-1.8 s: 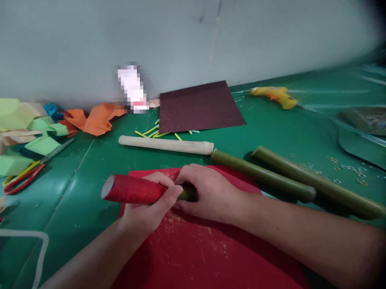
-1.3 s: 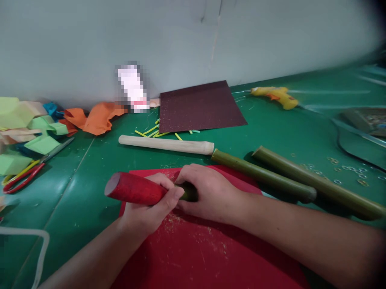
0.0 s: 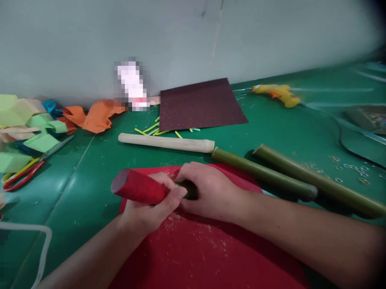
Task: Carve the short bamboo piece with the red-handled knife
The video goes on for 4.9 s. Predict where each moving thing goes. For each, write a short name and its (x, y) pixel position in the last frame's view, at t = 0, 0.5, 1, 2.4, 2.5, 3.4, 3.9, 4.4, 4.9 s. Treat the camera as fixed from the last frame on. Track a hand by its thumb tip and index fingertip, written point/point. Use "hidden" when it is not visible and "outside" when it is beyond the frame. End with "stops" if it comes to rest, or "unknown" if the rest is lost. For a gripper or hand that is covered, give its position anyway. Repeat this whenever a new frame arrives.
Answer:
red-handled carving knife: (148, 189) (146, 188) (150, 190) (145, 184) (150, 185) (150, 186) (142, 182) stops
left hand: (183, 189)/(176, 198) (184, 187)/(176, 197) (184, 192)/(176, 200) (182, 185)/(175, 197) (184, 188)/(178, 198) (183, 186)/(178, 197) (180, 183)/(174, 192) stops

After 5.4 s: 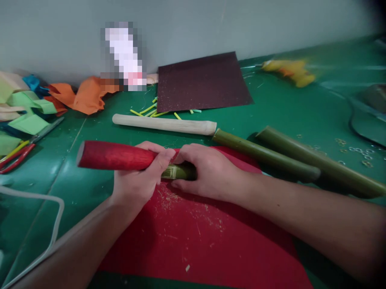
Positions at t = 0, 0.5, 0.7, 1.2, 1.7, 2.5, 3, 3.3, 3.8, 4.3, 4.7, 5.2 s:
red-handled carving knife: (128, 157) (140, 156) (137, 159) (135, 157) (142, 162) (141, 160) (138, 157) (141, 160) (140, 158) (132, 157) (143, 160) (126, 160)
short green bamboo piece: (182, 172) (186, 172) (186, 171) (184, 172) (189, 172) (190, 172) (187, 172) (189, 172) (188, 172) (183, 172) (190, 172) (182, 172)
left hand: (168, 150)/(166, 158) (177, 158)/(171, 169) (177, 156)/(171, 164) (174, 161)/(171, 173) (182, 166)/(172, 177) (183, 167)/(173, 177) (178, 163)/(172, 174) (182, 165)/(173, 175) (179, 163)/(171, 175) (174, 156)/(170, 164) (184, 168)/(174, 178) (171, 157)/(168, 165)

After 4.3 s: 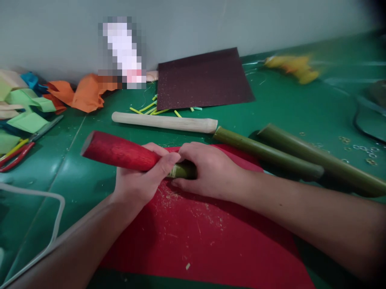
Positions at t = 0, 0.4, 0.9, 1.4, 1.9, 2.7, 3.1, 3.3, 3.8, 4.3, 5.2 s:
red-handled carving knife: (131, 155) (143, 158) (125, 158) (143, 160) (134, 158) (135, 161) (141, 162) (135, 160) (141, 159) (129, 162) (130, 165)
left hand: (174, 154)/(170, 162) (184, 166)/(174, 176) (171, 155)/(168, 163) (183, 165)/(173, 176) (178, 162)/(171, 173) (180, 165)/(173, 174) (184, 167)/(173, 177) (177, 160)/(171, 167) (181, 164)/(172, 175) (174, 156)/(169, 163) (173, 156)/(170, 162)

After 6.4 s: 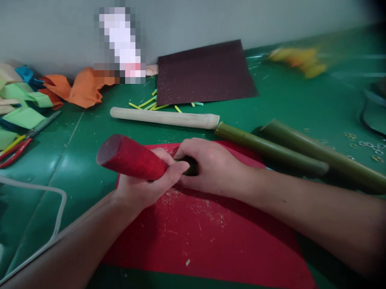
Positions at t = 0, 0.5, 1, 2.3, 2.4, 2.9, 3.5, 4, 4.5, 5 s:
red-handled carving knife: (141, 161) (134, 158) (143, 163) (138, 156) (140, 156) (137, 155) (140, 157) (135, 153) (131, 157) (142, 157)
left hand: (183, 164)/(175, 174) (178, 161)/(173, 172) (182, 162)/(179, 169) (180, 159)/(175, 171) (181, 160)/(175, 171) (179, 157)/(175, 166) (183, 162)/(174, 173) (177, 157)/(172, 168) (175, 153)/(173, 160) (183, 162)/(174, 174)

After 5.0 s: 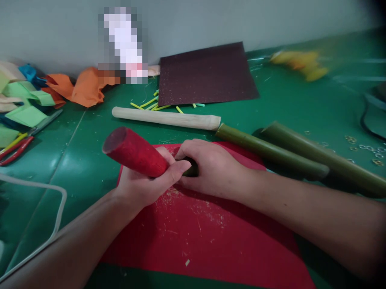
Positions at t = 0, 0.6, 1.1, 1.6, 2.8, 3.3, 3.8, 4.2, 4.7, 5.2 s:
red-handled carving knife: (143, 157) (137, 153) (131, 158) (140, 157) (134, 146) (114, 154) (147, 149) (248, 143) (244, 139) (236, 137)
short green bamboo piece: (192, 169) (189, 168) (185, 168) (191, 168) (182, 171) (178, 166) (189, 168) (175, 167) (180, 170) (189, 172)
left hand: (184, 162)/(175, 175) (178, 159)/(173, 170) (176, 154)/(173, 161) (182, 161)/(173, 172) (169, 145)/(170, 162) (157, 140)/(156, 142) (178, 152)/(170, 130) (173, 169)/(165, 164) (179, 177)/(174, 173) (185, 171)/(183, 171)
right hand: (176, 176)/(180, 167) (176, 175)/(179, 166) (175, 176)/(181, 165) (175, 176)/(179, 166) (178, 177)/(176, 167) (179, 172)/(177, 151) (166, 164)/(158, 153) (187, 143)/(190, 134) (183, 150)/(189, 164) (184, 156)/(194, 171)

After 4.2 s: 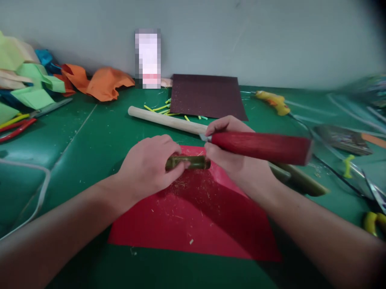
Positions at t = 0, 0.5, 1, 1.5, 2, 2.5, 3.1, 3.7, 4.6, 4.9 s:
red-handled carving knife: (250, 145) (247, 143) (242, 141) (234, 140) (231, 143) (234, 144) (234, 142) (235, 145) stops
short green bamboo piece: (188, 162) (189, 166) (196, 169) (192, 168) (189, 168) stops
left hand: (187, 162)/(178, 159) (188, 171)/(184, 168) (193, 167)/(191, 167) (189, 172)/(185, 170) (187, 170)/(181, 169) (188, 168)/(179, 167) stops
right hand: (205, 142)/(209, 136) (198, 148)/(203, 160) (197, 154)/(206, 165) (195, 152)/(202, 164) (193, 156)/(204, 167) (195, 152)/(204, 164) (194, 153)/(203, 166) (194, 152)/(202, 164) (193, 158)/(203, 170) (192, 155)/(200, 166)

